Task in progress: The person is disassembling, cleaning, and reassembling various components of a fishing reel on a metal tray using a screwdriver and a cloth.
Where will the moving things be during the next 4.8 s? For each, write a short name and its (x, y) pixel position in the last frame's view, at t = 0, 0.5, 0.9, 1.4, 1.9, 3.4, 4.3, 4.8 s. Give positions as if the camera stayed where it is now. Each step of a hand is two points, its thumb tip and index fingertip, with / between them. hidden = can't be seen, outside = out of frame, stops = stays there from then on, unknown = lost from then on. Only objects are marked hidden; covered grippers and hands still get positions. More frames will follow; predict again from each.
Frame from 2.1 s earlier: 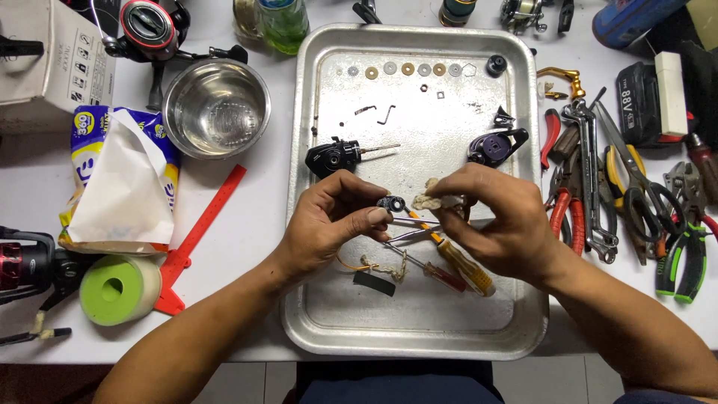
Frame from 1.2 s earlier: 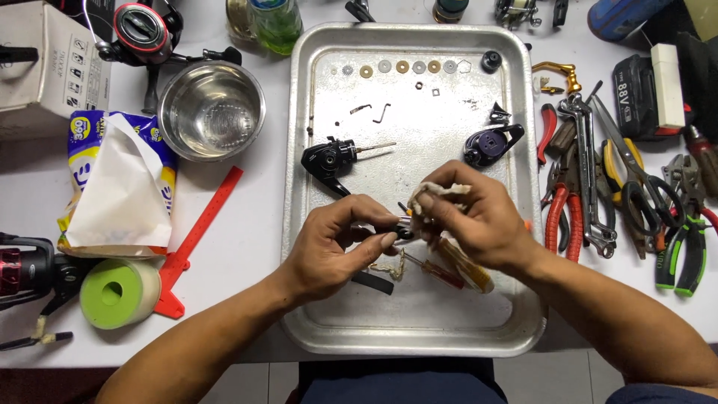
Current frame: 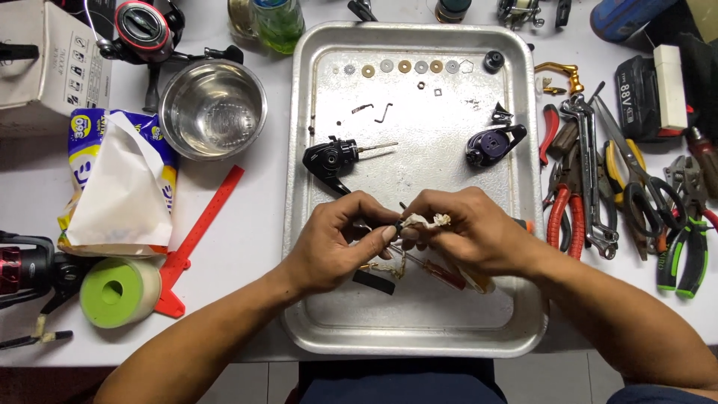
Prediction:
small black reel bail arm: (397, 229) (389, 209) (396, 220) (376, 201) (374, 214) (381, 225) (381, 226) (394, 227)
stained white cloth scrap: (425, 223) (433, 196) (424, 208) (439, 196) (415, 203) (407, 226) (410, 228) (411, 239)
left hand: (393, 232)/(399, 216) (379, 208)/(390, 189) (394, 231)/(394, 210) (366, 200)/(372, 179) (369, 203)/(378, 192) (389, 224)/(377, 245) (391, 228)/(392, 230) (390, 226)/(391, 237)
right hand: (410, 236)/(403, 229) (423, 195)/(404, 189) (409, 216)/(402, 196) (430, 200)/(422, 176) (421, 203)/(410, 189) (401, 254)/(386, 190) (394, 251)/(385, 208) (402, 240)/(394, 228)

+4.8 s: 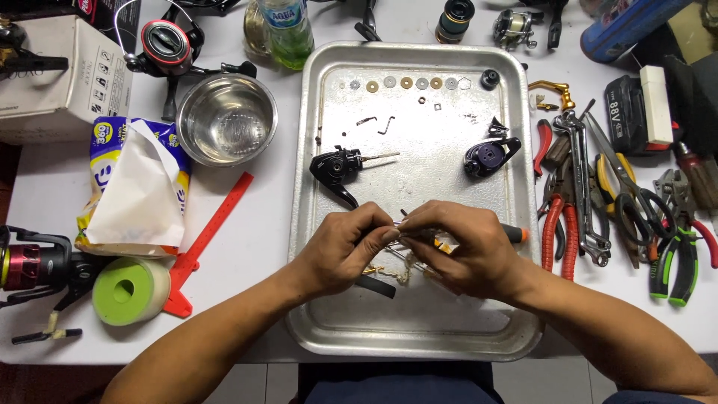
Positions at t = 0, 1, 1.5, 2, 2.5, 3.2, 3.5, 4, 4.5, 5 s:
small black reel bail arm: (396, 230) (374, 209) (390, 209) (392, 211) (392, 213) (399, 220) stops
stained white cloth scrap: (413, 240) (419, 217) (424, 217) (422, 217) (420, 215) (419, 220) (421, 223) stops
left hand: (392, 228)/(393, 240) (364, 204)/(384, 196) (390, 219)/(392, 195) (393, 224)/(388, 204) (397, 226)/(397, 197) (397, 233)/(399, 208) (403, 234)/(407, 203) (401, 236)/(404, 210) (401, 238)/(403, 214) (398, 232)/(399, 208)
right hand: (404, 241)/(397, 229) (420, 217)/(411, 200) (420, 219)/(417, 209) (415, 218)/(416, 211) (414, 216)/(412, 204) (410, 218)/(407, 206) (408, 222)/(412, 212) (407, 219)/(408, 215) (407, 223)/(408, 220) (412, 217)/(403, 211)

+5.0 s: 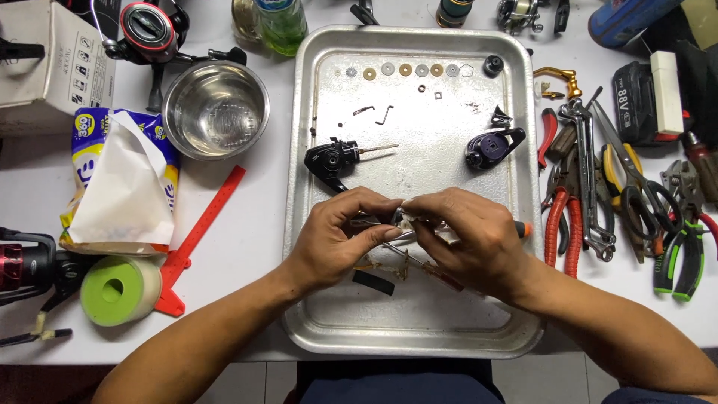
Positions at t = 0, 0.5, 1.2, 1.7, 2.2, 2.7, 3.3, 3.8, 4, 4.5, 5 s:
small black reel bail arm: (396, 218) (398, 223) (400, 230) (397, 227) (400, 231) (400, 231) (404, 232) (406, 234) (405, 239) (404, 246) (382, 202)
stained white cloth scrap: (420, 224) (410, 223) (419, 233) (418, 237) (411, 238) (410, 232) (419, 241) (429, 240) (422, 250) (433, 264) (430, 242)
left hand: (397, 229)/(398, 204) (400, 234)/(402, 211) (399, 240)/(399, 225) (395, 234)/(400, 221) (400, 245)/(401, 222) (397, 241)/(401, 220) (401, 243)/(403, 229) (404, 244)/(406, 230) (401, 243)/(406, 238) (405, 257)/(411, 257) (376, 207)/(386, 180)
right hand: (411, 214)/(402, 208) (405, 221)/(406, 221) (407, 224)/(407, 219) (407, 225)/(402, 218) (406, 222)/(407, 230) (405, 227)/(407, 228) (415, 228)/(409, 220) (417, 233)/(408, 227) (412, 231)/(407, 231) (411, 247)/(412, 252) (417, 225)/(408, 222)

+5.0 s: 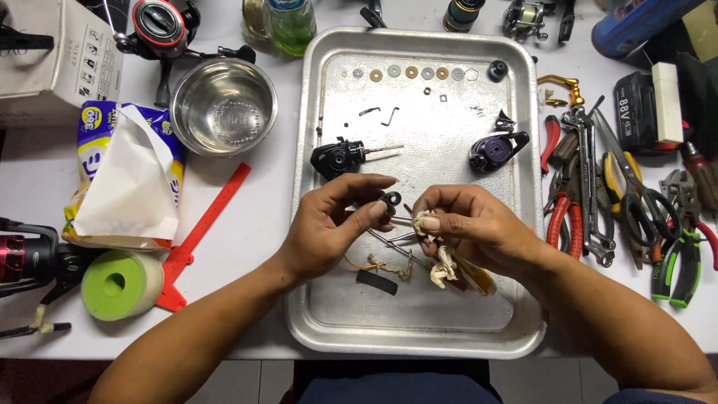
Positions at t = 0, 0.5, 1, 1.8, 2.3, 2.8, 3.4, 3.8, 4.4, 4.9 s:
small black reel bail arm: (389, 202) (393, 216) (397, 231) (401, 227) (400, 227) (399, 231) (399, 237) (399, 231) (397, 231) (398, 241)
stained white cloth scrap: (435, 242) (430, 219) (423, 235) (428, 233) (417, 239) (412, 239) stops
left hand: (383, 206)/(393, 181) (381, 215)/(390, 202) (387, 220)/(395, 217) (394, 223)/(404, 207) (396, 225)/(403, 213) (398, 233)/(402, 213) (397, 230)/(400, 227) (398, 232)/(396, 228) (397, 230)/(391, 230) (401, 235)/(397, 237)
right hand: (423, 226)/(413, 223) (427, 209)/(417, 193) (412, 232)/(403, 230) (420, 229)/(413, 225) (418, 236)/(407, 239) (418, 235)/(412, 239) (411, 242)/(409, 248) (411, 232)/(404, 231) (400, 236)/(404, 234) (408, 263)/(405, 264)

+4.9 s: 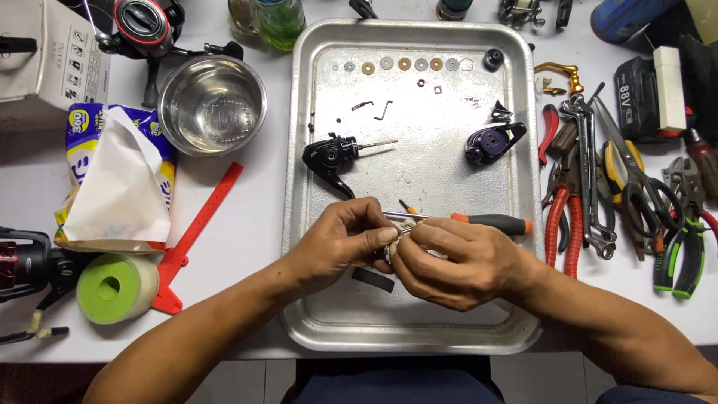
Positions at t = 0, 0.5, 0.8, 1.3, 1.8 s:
small black reel bail arm: (393, 238) (392, 228) (383, 216) (383, 217) (384, 224)
stained white cloth scrap: (401, 237) (410, 233) (420, 218) stops
left hand: (395, 233)/(391, 234) (394, 228)/(392, 224) (378, 209)/(382, 198) (375, 212)/(378, 199) (373, 225)/(368, 214)
right hand: (400, 262)/(398, 263) (400, 235)/(398, 231) (420, 216)/(412, 205) (424, 206)/(416, 201) (422, 209)/(416, 205)

